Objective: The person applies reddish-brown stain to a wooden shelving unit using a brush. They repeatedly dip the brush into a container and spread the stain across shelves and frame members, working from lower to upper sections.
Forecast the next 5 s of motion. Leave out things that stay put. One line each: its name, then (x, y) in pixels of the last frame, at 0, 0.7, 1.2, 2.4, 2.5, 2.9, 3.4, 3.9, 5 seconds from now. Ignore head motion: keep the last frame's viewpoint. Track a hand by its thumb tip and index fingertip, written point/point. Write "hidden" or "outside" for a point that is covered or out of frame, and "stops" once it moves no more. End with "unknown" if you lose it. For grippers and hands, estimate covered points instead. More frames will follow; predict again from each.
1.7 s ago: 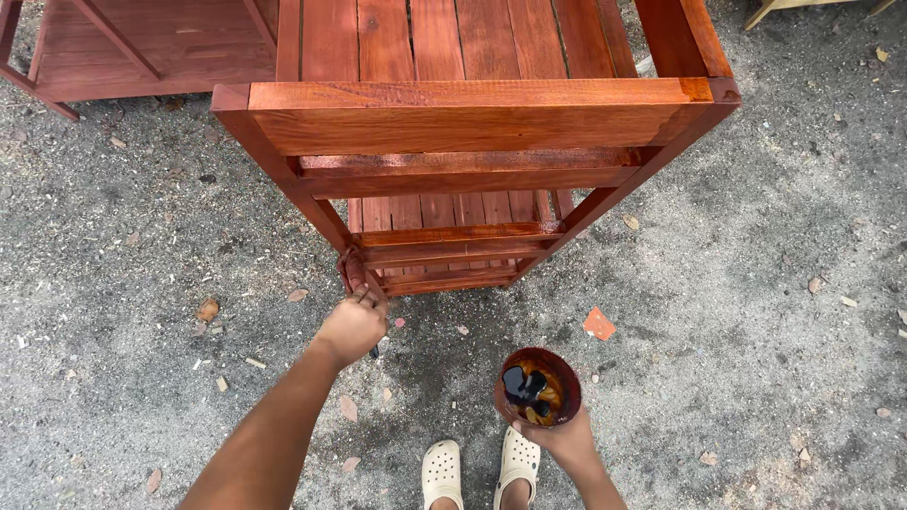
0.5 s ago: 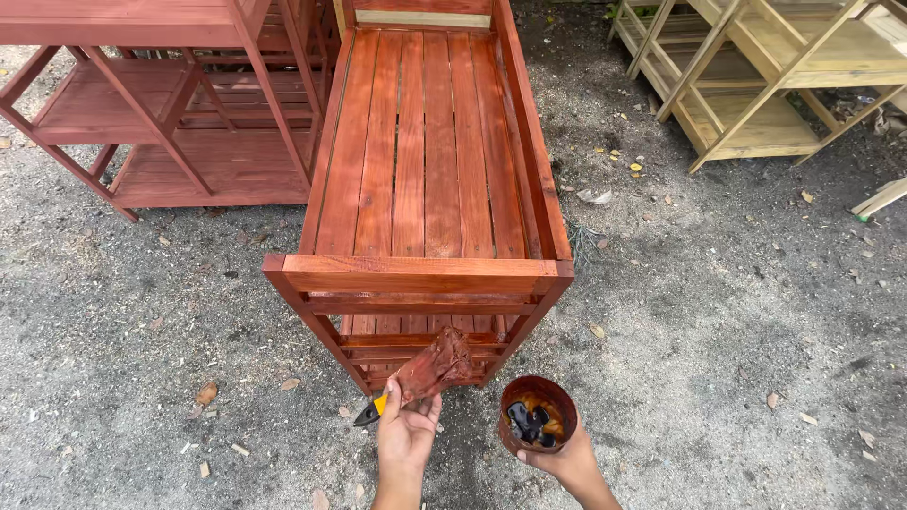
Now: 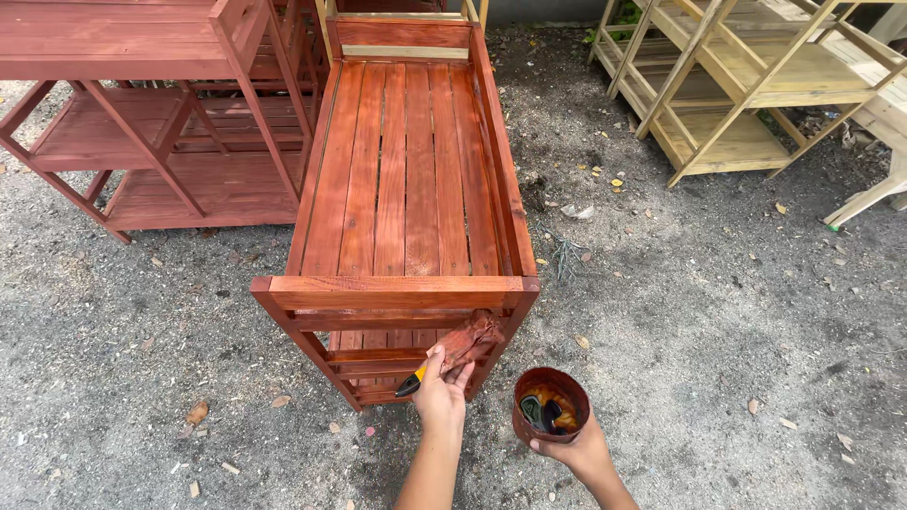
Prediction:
cloth-wrapped brush with yellow and black handle: (451, 350) (460, 330) (444, 341) (319, 335) (310, 332) (405, 337) (319, 342) (334, 347) (421, 392)
round reddish-brown stain container: (550, 407) (572, 401) (576, 387) (494, 378) (495, 379) (505, 373) (537, 384) (534, 386) (547, 390)
left hand: (440, 350)/(440, 349) (467, 321)/(462, 319) (451, 343)/(439, 334) (323, 355)/(329, 333) (317, 347)/(320, 328) (419, 358)/(419, 335) (333, 355)/(330, 339) (362, 349)/(349, 329) (409, 430)/(417, 418)
right hand: (534, 443)/(558, 393) (558, 437)/(582, 384) (559, 425)/(581, 376) (474, 418)/(507, 361) (474, 419)/(507, 362) (487, 414)/(515, 359) (517, 421)/(545, 370) (517, 426)/(543, 373) (526, 427)/(559, 378)

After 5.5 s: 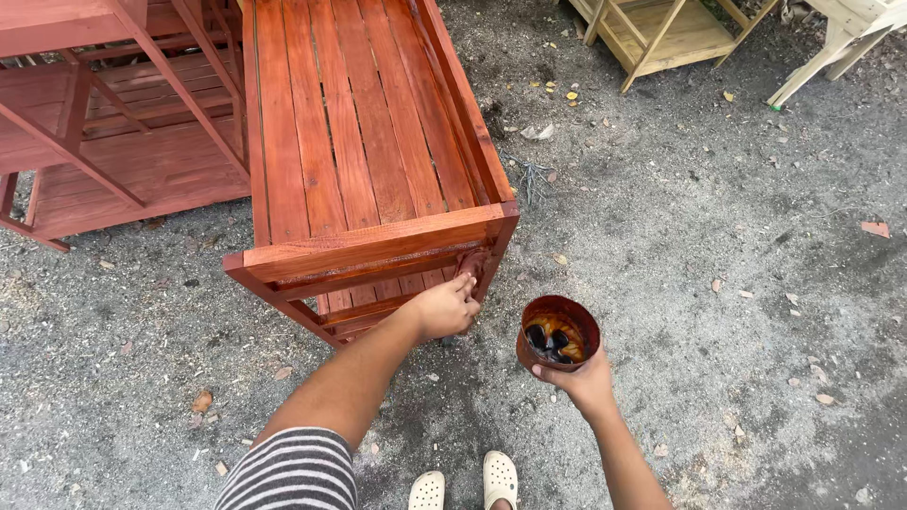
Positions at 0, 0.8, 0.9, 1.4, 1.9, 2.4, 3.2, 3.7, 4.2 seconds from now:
cloth-wrapped brush with yellow and black handle: (463, 286) (280, 334) (286, 336) (390, 317) (468, 300) (332, 323) (469, 292) (338, 316) (291, 335)
round reddish-brown stain container: (558, 334) (470, 345) (465, 346) (497, 356) (546, 371) (506, 356) (517, 362) (472, 356) (452, 366)
left hand: (443, 319)/(451, 308) (265, 374)/(278, 364) (276, 374)/(285, 365) (380, 350)/(394, 341) (462, 332)/(464, 325) (318, 359)/(325, 351) (459, 321)/(458, 316) (324, 347)/(328, 338) (292, 371)/(297, 362)
right hand: (534, 369)/(562, 324) (450, 384)/(478, 327) (445, 386)/(474, 328) (476, 390)/(515, 339) (518, 405)/(560, 357) (484, 390)/(521, 340) (491, 394)/(529, 349) (452, 395)/(479, 342) (435, 409)/(461, 347)

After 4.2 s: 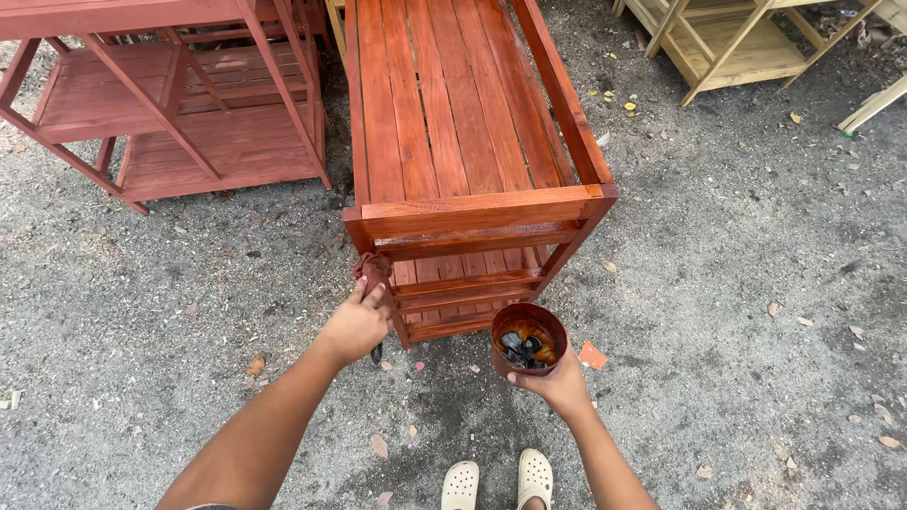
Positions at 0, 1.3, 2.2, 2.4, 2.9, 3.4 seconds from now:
cloth-wrapped brush with yellow and black handle: (374, 297) (380, 339) (358, 287) (337, 271) (333, 267) (352, 269)
round reddish-brown stain container: (529, 341) (515, 358) (485, 359) (480, 358) (485, 359) (466, 341)
left hand: (373, 331)/(377, 324) (373, 354)/(392, 341) (362, 297)/(372, 284) (346, 279)/(347, 267) (340, 271)/(327, 273) (361, 281)/(347, 273)
right hand: (510, 380)/(538, 325) (500, 394)/(526, 339) (473, 397)/(495, 338) (468, 397)/(490, 339) (468, 398)/(492, 339) (450, 377)/(476, 324)

